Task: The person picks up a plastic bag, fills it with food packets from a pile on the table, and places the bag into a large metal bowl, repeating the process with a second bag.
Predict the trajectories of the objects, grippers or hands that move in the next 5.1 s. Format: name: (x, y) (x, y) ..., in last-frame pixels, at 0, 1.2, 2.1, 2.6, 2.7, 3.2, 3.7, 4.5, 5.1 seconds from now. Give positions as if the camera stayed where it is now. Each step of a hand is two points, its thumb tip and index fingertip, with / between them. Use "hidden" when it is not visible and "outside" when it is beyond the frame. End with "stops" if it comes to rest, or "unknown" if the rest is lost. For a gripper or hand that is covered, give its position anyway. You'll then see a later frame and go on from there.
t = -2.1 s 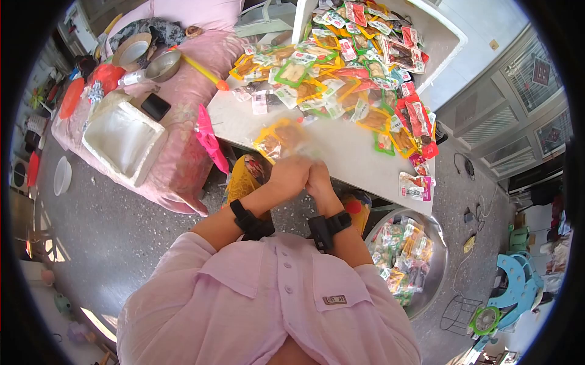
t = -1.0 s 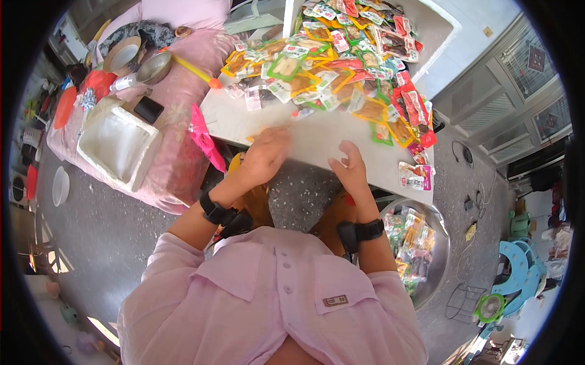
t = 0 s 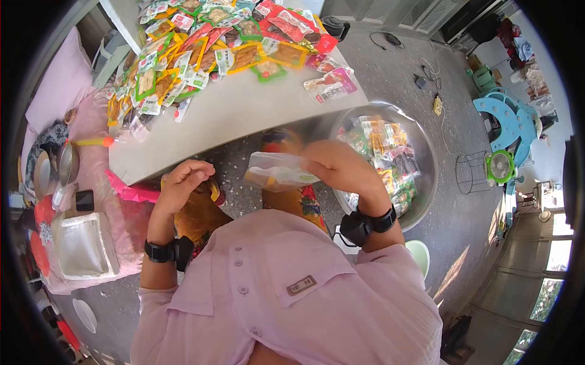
clear plastic bag of food packets: (279, 172) (391, 202) hidden hidden hidden hidden hidden hidden hidden
clear plastic zip bag: hidden hidden hidden (82, 244) (79, 243) (155, 194) (167, 188) (169, 187) (128, 166)
left hand: (201, 173)/(208, 167) (198, 180)/(201, 178) (90, 242)/(85, 241) (88, 252)/(89, 253) (85, 250)/(87, 252) (184, 206)/(183, 205) (190, 198)/(194, 197) (193, 201)/(185, 196) (142, 185)/(134, 177)
right hand: (306, 165)/(307, 162) (392, 211)/(393, 212) (264, 154)/(262, 148) (261, 155)/(260, 149) (261, 155)/(261, 150) (199, 186)/(198, 181) (193, 187)/(192, 191) (191, 189)/(192, 192) (162, 169)/(165, 172)

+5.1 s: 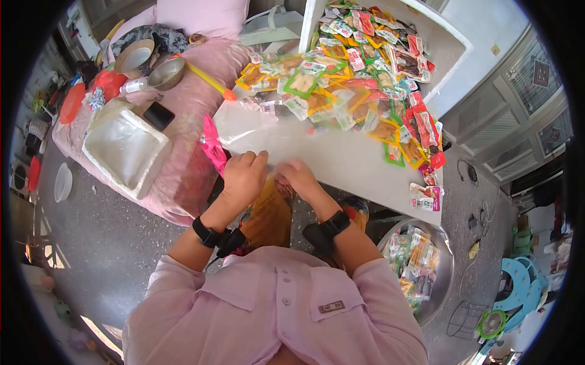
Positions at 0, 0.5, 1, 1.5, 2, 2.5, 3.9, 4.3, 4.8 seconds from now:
clear plastic zip bag: (256, 139) (260, 129) (266, 131) (276, 145) (285, 146) (288, 142) (275, 146) (277, 148) (276, 152)
yellow food packet: hidden hidden (328, 110) (336, 169) (313, 150) (293, 141) (283, 142) stops
yellow food packet: hidden hidden hidden hidden hidden hidden (346, 152) (333, 169) (279, 158)
left hand: (261, 167)/(263, 155) (280, 158)/(281, 152) (293, 161)/(293, 155) (304, 158)/(302, 154) (314, 165)/(311, 164) (312, 162)/(310, 159) (305, 160)/(304, 158) (306, 159)/(304, 158) (312, 161)/(308, 161)
right hand: (279, 167)/(278, 170) (295, 111)/(298, 104) (344, 110)/(343, 106) (355, 170)/(353, 164) (324, 161)/(321, 157) (312, 154)/(309, 150) (362, 156)/(359, 150) (351, 169)/(347, 160) (312, 157)/(307, 153)

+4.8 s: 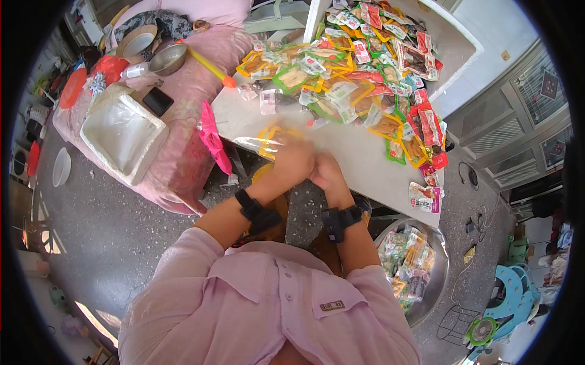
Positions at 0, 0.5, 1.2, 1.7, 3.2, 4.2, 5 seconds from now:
yellow food packet: (276, 148) (266, 146) (265, 143) (266, 145) (266, 147) (258, 149) (251, 144)
yellow food packet: hidden hidden (344, 91) (349, 126) (331, 170) (287, 137) (277, 137)
left hand: (310, 153)/(306, 152) (304, 160)/(301, 159) (300, 164)/(300, 159) (299, 163)/(300, 159) (304, 159)/(301, 157) (302, 170)/(301, 166) (277, 181)/(283, 168)
right hand: (310, 149)/(305, 144) (307, 158)/(303, 160) (342, 88)/(342, 93) (369, 136)/(377, 127) (345, 182)/(342, 173) (301, 154)/(298, 150) (302, 161)/(300, 161)

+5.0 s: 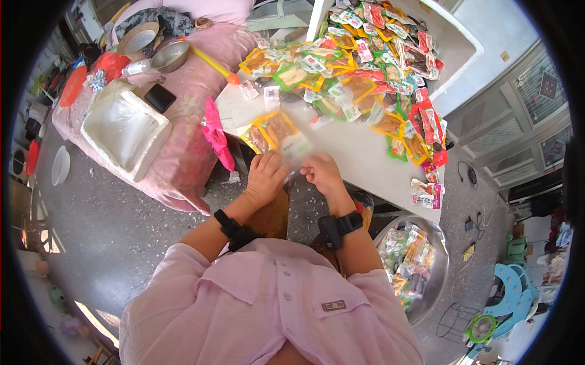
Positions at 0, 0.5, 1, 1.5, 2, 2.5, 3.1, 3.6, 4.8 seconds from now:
clear plastic zip bag: (276, 139) (297, 143) (321, 175) (352, 232) (422, 269) (415, 312) (393, 306) hidden hidden
left hand: (283, 176)/(289, 163) (275, 147)/(282, 138) (311, 160)/(318, 162) (334, 211)/(341, 210) (298, 184)/(302, 186) (296, 178)/(300, 179) (293, 177)/(296, 177) (168, 131)/(164, 124) (134, 132)/(136, 133)
right hand: (307, 157)/(306, 157) (324, 146)/(326, 134) (355, 182)/(353, 173) (375, 241)/(376, 239) (423, 274)/(422, 276) (420, 318)/(419, 320) (375, 269)/(376, 267) (355, 210)/(358, 203) (347, 209)/(349, 203)

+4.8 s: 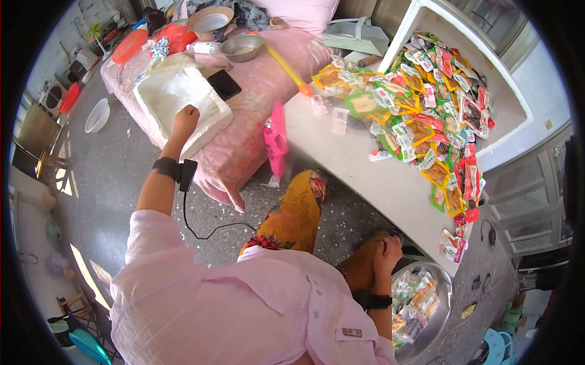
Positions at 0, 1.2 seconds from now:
empty clear plastic bag: (190, 96) (314, 189)
left hand: (195, 111)/(195, 113) (330, 210)/(331, 215)
right hand: (382, 243)/(385, 238) (341, 215)/(337, 216)

